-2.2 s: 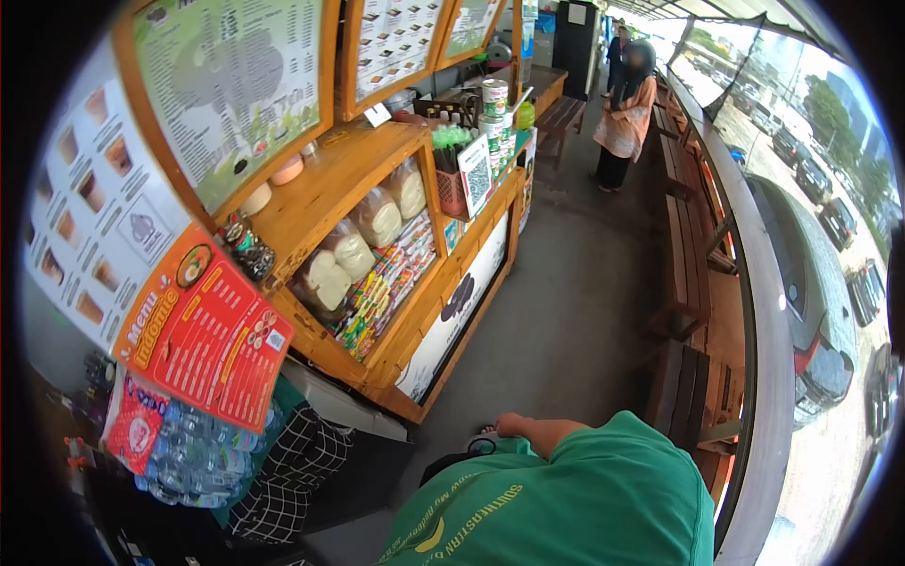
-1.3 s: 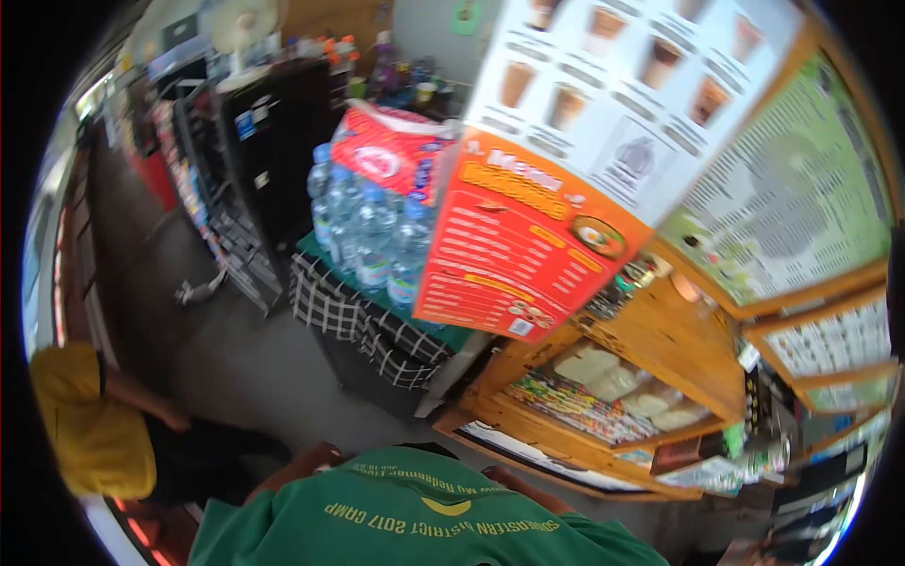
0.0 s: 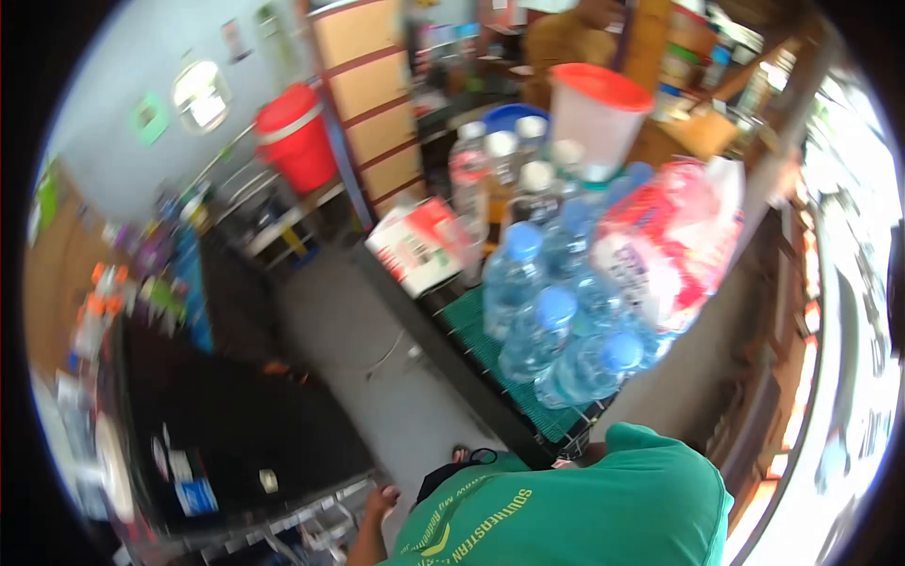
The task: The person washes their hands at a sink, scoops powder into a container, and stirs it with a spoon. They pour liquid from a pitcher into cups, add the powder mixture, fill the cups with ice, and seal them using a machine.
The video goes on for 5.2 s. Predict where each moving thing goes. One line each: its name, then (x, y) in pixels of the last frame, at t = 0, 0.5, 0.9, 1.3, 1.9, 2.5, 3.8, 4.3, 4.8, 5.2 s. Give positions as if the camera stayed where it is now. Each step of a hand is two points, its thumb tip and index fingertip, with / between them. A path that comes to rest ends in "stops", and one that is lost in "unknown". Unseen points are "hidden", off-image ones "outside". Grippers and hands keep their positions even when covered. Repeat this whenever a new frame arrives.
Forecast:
left hand: (398, 487)/(394, 484) (332, 399)/(331, 400) (293, 291)/(300, 289) (268, 249)/(267, 249) (196, 203)/(196, 203) (196, 215)/(196, 216) (229, 166)/(229, 171) (226, 147)/(223, 154) (228, 171)/(225, 174) (195, 189)/(191, 190)
right hand: (554, 449)/(556, 450) (480, 453)/(480, 455) (405, 363)/(406, 366) (363, 291)/(362, 296) (294, 180)/(296, 184) (246, 180)/(249, 184) (231, 168)/(226, 172) (233, 177)/(236, 180) (232, 176)/(230, 183) (243, 175)/(239, 182)

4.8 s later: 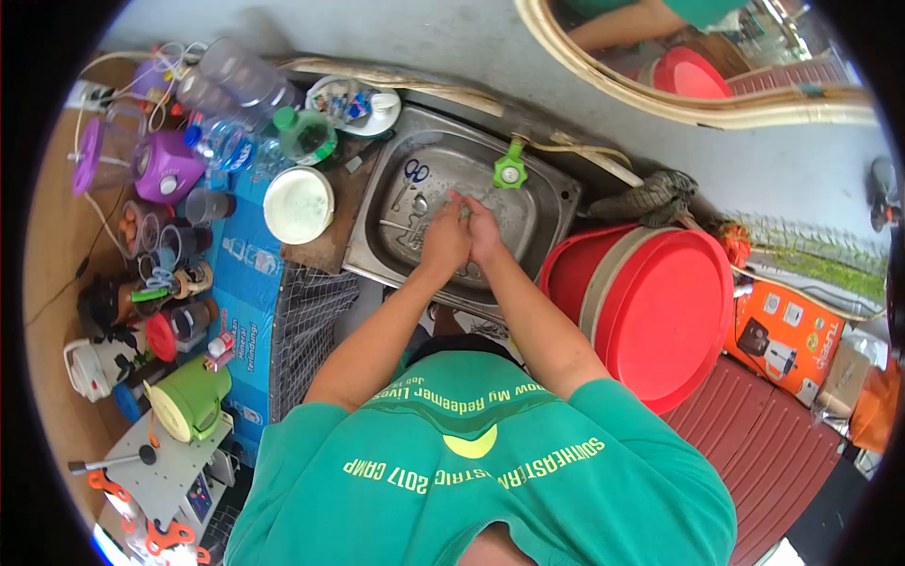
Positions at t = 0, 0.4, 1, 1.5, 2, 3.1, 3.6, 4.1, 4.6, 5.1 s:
yellowish sponge: hidden (326, 207) (303, 204) stops
left hand: (465, 210)/(455, 191) (329, 207)/(318, 189) (500, 211)/(492, 190) (491, 195)/(479, 188) (505, 177)/(505, 176) (517, 221)/(526, 219) (453, 303)/(459, 287) (516, 456)/(514, 439) (556, 511)/(546, 499) (613, 559)/(618, 558)
right hand: (466, 190)/(446, 191) (492, 166)/(471, 159) (493, 186)/(469, 183) (507, 172)/(477, 166) (515, 195)/(495, 188) (515, 226)/(508, 221) (519, 381)/(519, 371) (372, 506)/(365, 500) (378, 515)/(372, 506) (447, 525)/(444, 513)

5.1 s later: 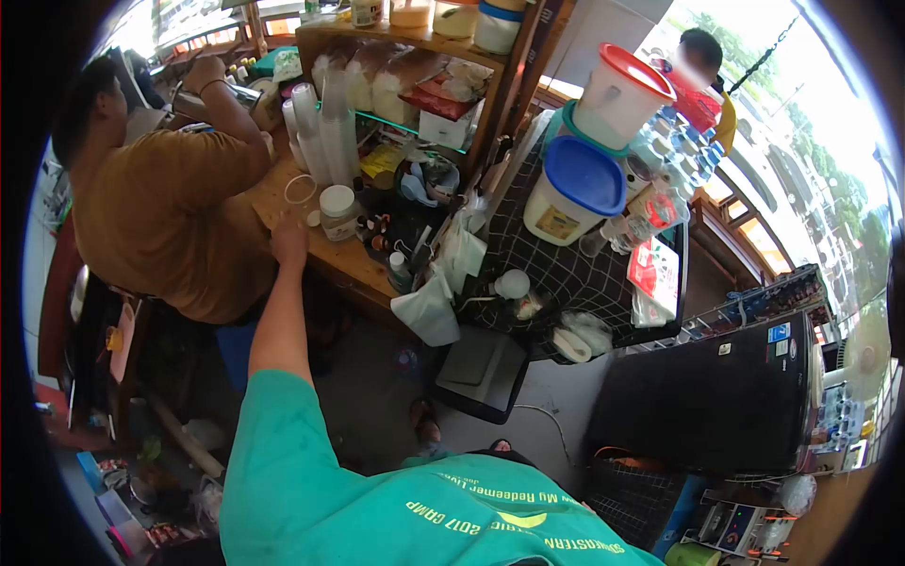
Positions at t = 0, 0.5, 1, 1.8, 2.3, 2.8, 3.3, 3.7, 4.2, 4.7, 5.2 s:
clear plastic cup: (303, 197) (288, 210) (517, 424) (615, 536) outside outside stops
translucent white powder container: (617, 105) (617, 105) (617, 105) (620, 80) (712, 416) hidden hidden hidden hidden hidden hidden
red container lid: (636, 72) (636, 72) (636, 72) (639, 43) (756, 405) (664, 565) outside outside outside stops
left hand: (299, 220)/(287, 208) (291, 217)/(285, 219) (479, 434)/(487, 425) (607, 39)/(604, 18) (746, 407)/(739, 385) (672, 552)/(669, 549) outside outside outside stops
right hand: (590, 495)/(583, 500) (566, 492)/(572, 494) (491, 454)/(518, 391) (591, 532)/(614, 525) outside outside outside outside outside outside outside

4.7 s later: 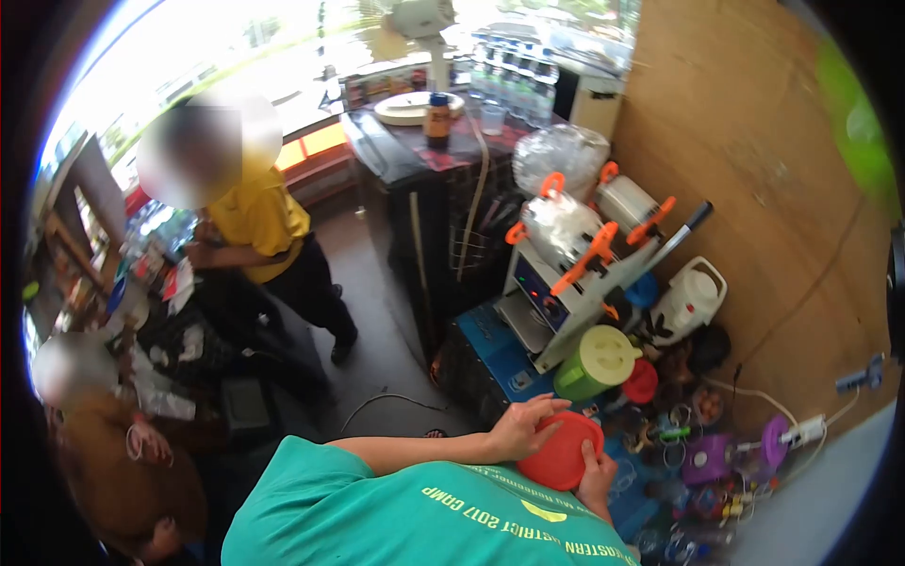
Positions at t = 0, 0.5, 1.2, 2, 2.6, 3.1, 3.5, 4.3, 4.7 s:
translucent white powder container: hidden hidden hidden (590, 482) (589, 481) (580, 467) (556, 444) (507, 431) (499, 423)
red container lid: (560, 450) (563, 444) (597, 467) (600, 361) (610, 346) stops
small translucent plastic spoon: hidden hidden hidden (595, 484) (591, 481) (584, 464) (564, 437) (529, 435) (505, 433)
left hand: (557, 419)/(559, 409) (557, 417)/(561, 405) (595, 444)/(596, 434) (584, 345)/(574, 357) (597, 340)/(584, 353) (435, 474)/(419, 477) (549, 434)/(559, 427) (502, 421)/(503, 418) (489, 412)/(489, 408)
right hand: (586, 440)/(577, 441) (588, 432)/(578, 433) (636, 464)/(606, 449) (638, 489)/(605, 479) (628, 491)/(602, 480) (617, 470)/(596, 462) (587, 440)/(575, 425) (550, 424)/(535, 417) (539, 399)/(525, 409)

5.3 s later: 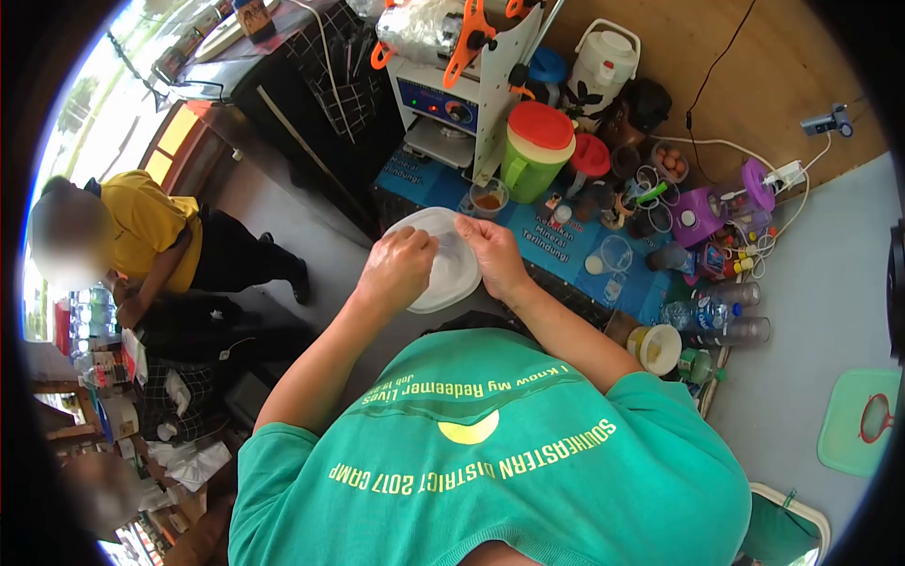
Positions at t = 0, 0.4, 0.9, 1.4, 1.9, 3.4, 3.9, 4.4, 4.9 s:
translucent white powder container: (436, 260) (441, 261) (539, 293) (582, 296) (585, 297) (538, 274) (560, 280) (580, 297) (585, 297)
small translucent plastic spoon: (445, 246) (496, 273) (543, 298) (592, 276) (621, 257) hidden (566, 278) (622, 248) (629, 252)
left hand: (428, 259)/(431, 252) (450, 274)/(442, 278) (537, 283)/(531, 284) (578, 251)/(575, 257) (613, 251)/(620, 246) (548, 280)/(540, 283) (549, 256)/(547, 261) (609, 241)/(609, 237) (616, 253)/(622, 248)
right hand: (460, 217)/(449, 224) (471, 240)/(461, 242) (573, 293)/(567, 287) (613, 299)/(604, 294) (614, 299)/(606, 294) (566, 273)/(554, 269) (591, 281)/(582, 275) (609, 300)/(602, 296) (613, 303)/(606, 297)

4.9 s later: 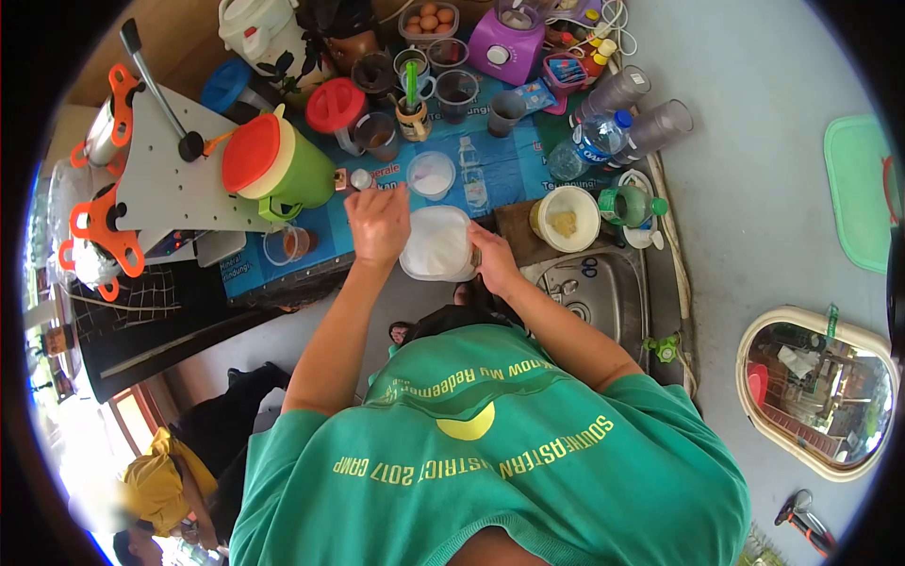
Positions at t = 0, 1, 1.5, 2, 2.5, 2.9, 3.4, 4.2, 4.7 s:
translucent white powder container: (437, 243) (401, 253) (401, 255) (419, 249) (427, 244) (430, 242) (432, 240) (408, 258) hidden
red container lid: (252, 151) (252, 151) (252, 151) (252, 151) (252, 151) (252, 151) (252, 151) (256, 163) (244, 384)
small translucent plastic spoon: (420, 181) (401, 259) (390, 253) (405, 243) (404, 232) (421, 175) (401, 188) (402, 273) hidden
left hand: (406, 197)/(407, 186) (382, 251)/(381, 253) (373, 251)/(369, 250) (378, 245)/(376, 241) (371, 235)/(369, 234) (399, 185)/(397, 178) (380, 196)/(379, 195) (268, 200)/(268, 191) (278, 428)/(262, 416)
right hand: (468, 226)/(463, 219) (417, 234)/(422, 223) (425, 234)/(421, 226) (445, 227)/(442, 221) (454, 222)/(451, 218) (459, 221)/(456, 217) (465, 220)/(458, 215) (444, 231)/(425, 232) (242, 383)/(233, 367)

